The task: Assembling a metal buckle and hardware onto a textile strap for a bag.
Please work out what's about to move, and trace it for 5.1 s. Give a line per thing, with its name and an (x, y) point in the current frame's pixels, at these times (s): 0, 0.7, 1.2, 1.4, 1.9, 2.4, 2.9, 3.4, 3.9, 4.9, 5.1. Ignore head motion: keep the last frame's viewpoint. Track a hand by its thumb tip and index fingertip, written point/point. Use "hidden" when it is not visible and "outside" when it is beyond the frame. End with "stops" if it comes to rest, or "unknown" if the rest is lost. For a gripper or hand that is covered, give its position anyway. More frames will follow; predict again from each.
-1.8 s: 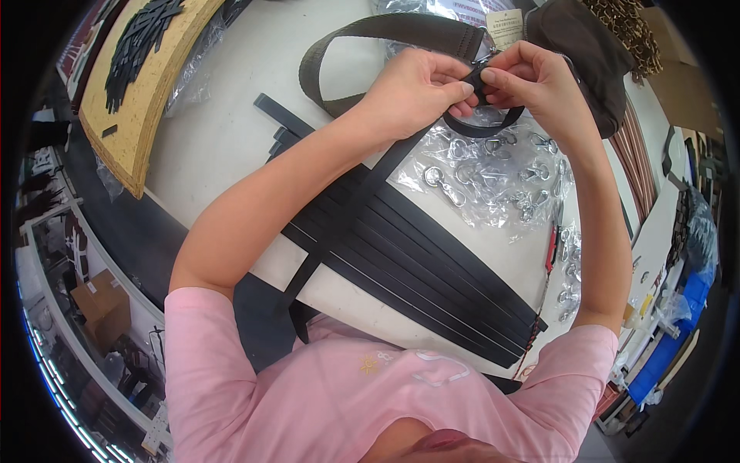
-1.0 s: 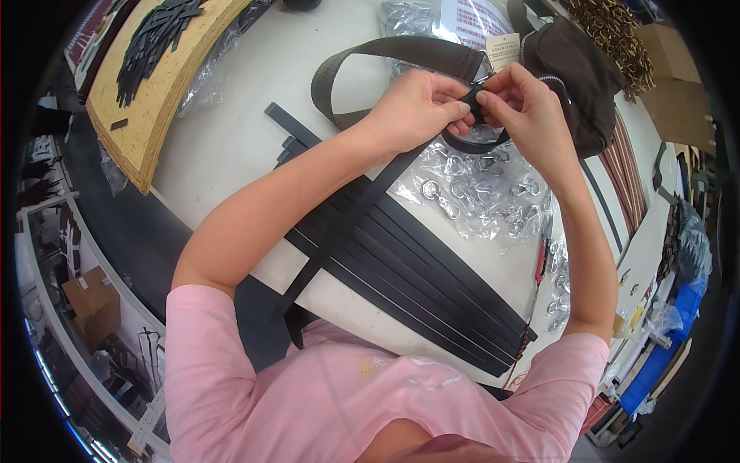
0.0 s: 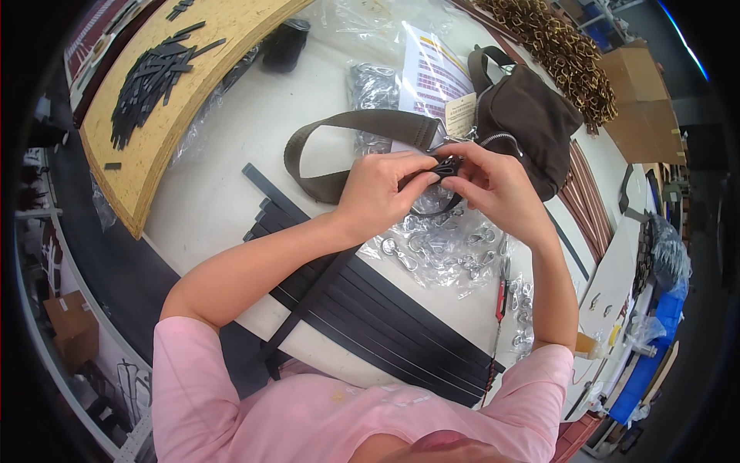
left hand: (430, 177)/(431, 164) (421, 175)/(426, 161) (425, 177)/(428, 163) (419, 174)/(427, 162) (419, 173)/(425, 162) (414, 173)/(423, 162) (420, 166)/(426, 161) (419, 172)/(421, 160) (423, 179)/(430, 167) stops
right hand: (450, 180)/(448, 157) (447, 181)/(447, 165) (452, 183)/(452, 165) (452, 184)/(451, 164) (450, 186)/(446, 166) (446, 182)/(442, 171) (445, 179)/(433, 154) (446, 181)/(434, 152) (441, 181)/(440, 156) stops

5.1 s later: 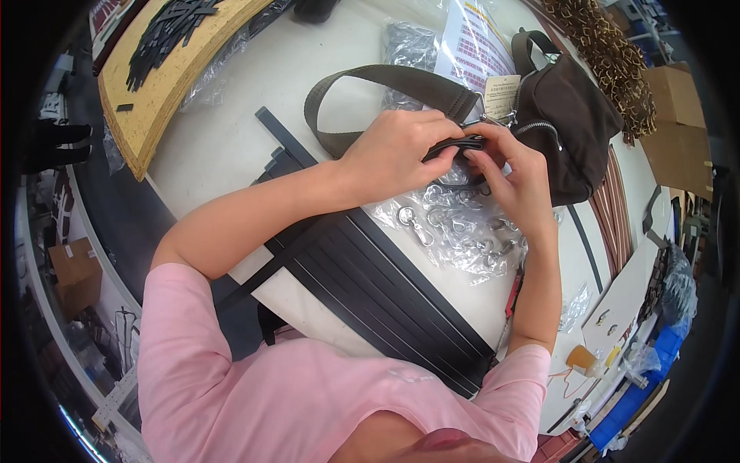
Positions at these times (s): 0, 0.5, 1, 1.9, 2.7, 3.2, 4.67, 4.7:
black leather strap with metal clasp: (462, 145) (468, 137) (479, 144) (470, 136) (468, 138) (469, 138) (480, 142) (480, 142)
left hand: (450, 152)/(458, 135) (453, 145)/(455, 136) (463, 126)/(471, 123) (458, 134)/(473, 127) (453, 138)/(463, 128) (458, 138)/(462, 128) stops
right hand: (469, 156)/(471, 130) (477, 144)/(491, 124) (561, 117)/(557, 110) (483, 134)/(496, 129) (480, 142)/(494, 139) (480, 140)/(492, 137) (509, 143)/(516, 139) (509, 143)/(515, 140)

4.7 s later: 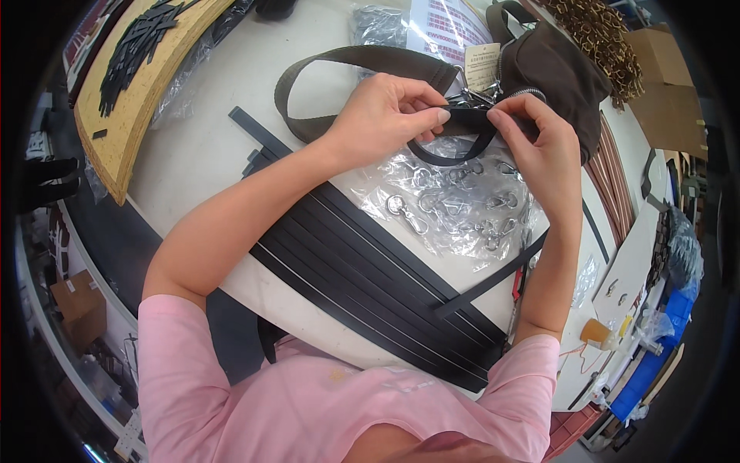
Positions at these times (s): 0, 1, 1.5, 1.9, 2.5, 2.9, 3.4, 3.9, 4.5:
right hand: (496, 117)/(503, 113) (481, 121)/(498, 117) (476, 115)/(491, 112) (470, 119)/(488, 115) (466, 117)/(481, 113) stops

